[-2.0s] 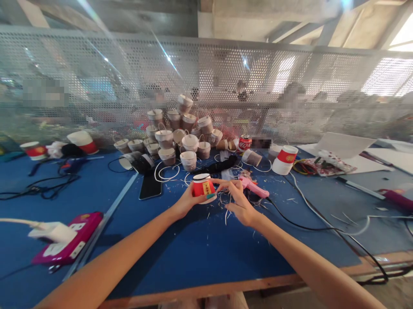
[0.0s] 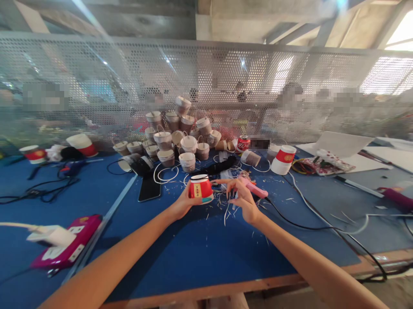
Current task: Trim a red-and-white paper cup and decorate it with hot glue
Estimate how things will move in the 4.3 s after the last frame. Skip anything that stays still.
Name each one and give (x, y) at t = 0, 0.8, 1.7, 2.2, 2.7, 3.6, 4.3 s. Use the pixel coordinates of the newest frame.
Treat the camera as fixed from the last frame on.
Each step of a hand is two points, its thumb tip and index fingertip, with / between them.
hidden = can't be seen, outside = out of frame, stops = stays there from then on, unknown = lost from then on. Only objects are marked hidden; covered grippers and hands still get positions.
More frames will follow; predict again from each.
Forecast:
pink hot glue gun: (252, 187) (245, 182) (232, 187) (229, 191) (231, 190) (232, 189) (241, 177)
right hand: (233, 203)/(229, 196) (251, 194)/(252, 182) (225, 194)/(225, 194) (222, 197)/(226, 198) (222, 196)/(221, 193) (225, 193)/(223, 193) (243, 188)/(244, 181)

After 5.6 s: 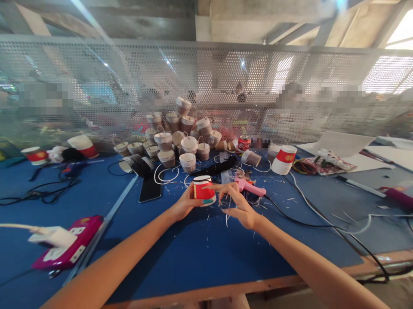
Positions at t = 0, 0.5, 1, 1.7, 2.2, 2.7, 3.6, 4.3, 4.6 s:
pink hot glue gun: (250, 186) (250, 186) (250, 186) (244, 183) (245, 172) (234, 184) stops
left hand: (206, 203)/(205, 184) (206, 204)/(207, 183) (203, 200)/(206, 183) (200, 198)/(205, 183) (200, 196)/(203, 181) (199, 198)/(205, 184) stops
right hand: (229, 211)/(223, 203) (229, 206)/(224, 197) (228, 207)/(226, 201) (246, 189)/(250, 182) (241, 177)/(242, 174) (228, 192)/(227, 191) (228, 194)/(228, 194) (228, 193)/(227, 191) (228, 193)/(226, 194)

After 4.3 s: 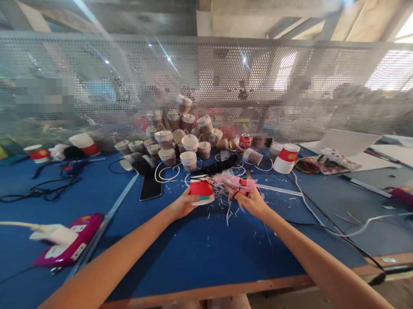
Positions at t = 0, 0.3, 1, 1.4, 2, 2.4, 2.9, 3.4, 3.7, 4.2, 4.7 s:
pink hot glue gun: (237, 184) (237, 184) (234, 189) (233, 189) (234, 189) (235, 187) (237, 184) (244, 180) (254, 188) stops
left hand: (200, 199)/(208, 185) (201, 199)/(209, 186) (207, 199)/(207, 184) (206, 200)/(207, 186) (205, 199)/(207, 185) (203, 199)/(206, 184) (201, 199)/(206, 182) (204, 199)/(208, 183) (208, 201)/(209, 183) (206, 204)/(209, 184) (205, 204)/(210, 183)
right hand: (229, 192)/(228, 190) (229, 192)/(227, 193) (225, 196)/(223, 195) (226, 198)/(223, 196) (228, 196)/(224, 196) (230, 194)/(225, 196) (231, 193)/(228, 195) (250, 190)/(250, 183) (241, 194)/(236, 181) (232, 211)/(221, 199) (231, 212)/(225, 204)

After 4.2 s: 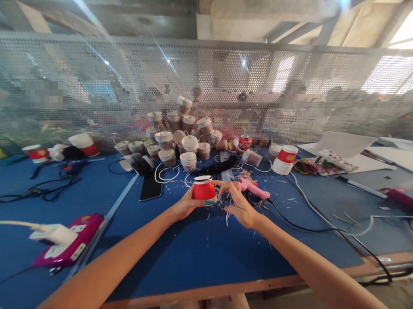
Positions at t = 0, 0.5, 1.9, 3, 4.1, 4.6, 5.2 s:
pink hot glue gun: (254, 189) (254, 189) (254, 189) hidden (246, 176) (234, 191) (232, 192)
right hand: (231, 211)/(221, 199) (230, 213)/(225, 204) (238, 193)/(239, 179) unknown

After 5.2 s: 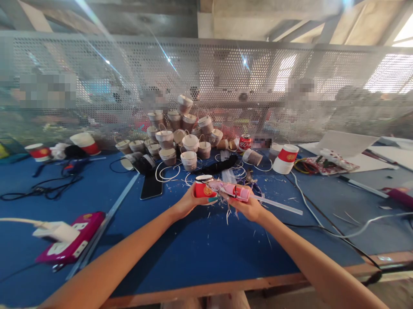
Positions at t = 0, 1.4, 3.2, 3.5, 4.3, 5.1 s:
pink hot glue gun: (232, 191) (237, 185) (253, 187) (253, 187) (253, 187) (243, 183)
left hand: (212, 200)/(210, 184) (205, 199)/(207, 183) (208, 200)/(208, 182) (204, 201)/(208, 181) (206, 200)/(209, 184) (199, 192)/(203, 181)
right hand: (226, 198)/(221, 196) (229, 192)/(233, 199) (227, 210)/(222, 201) unknown

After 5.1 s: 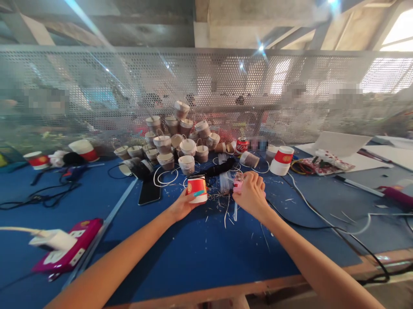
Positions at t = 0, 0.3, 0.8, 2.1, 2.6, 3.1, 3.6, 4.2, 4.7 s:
pink hot glue gun: (240, 186) (242, 186) (242, 173) (230, 191) (232, 187) (232, 183) (251, 191) stops
left hand: (197, 196)/(201, 185) (199, 197)/(204, 184) (199, 196)/(202, 186) (205, 199)/(205, 185) (203, 197)/(204, 185) (202, 200)/(204, 187) (206, 197)/(206, 186) (205, 197)/(206, 184) (203, 199)/(206, 185)
right hand: (240, 193)/(241, 179) (244, 192)/(248, 185) (241, 178)/(241, 177) (222, 198)/(222, 200) (224, 194)/(225, 198) (231, 188)/(232, 188) (234, 195)/(228, 183) (229, 206)/(222, 198) (225, 213)/(220, 205)

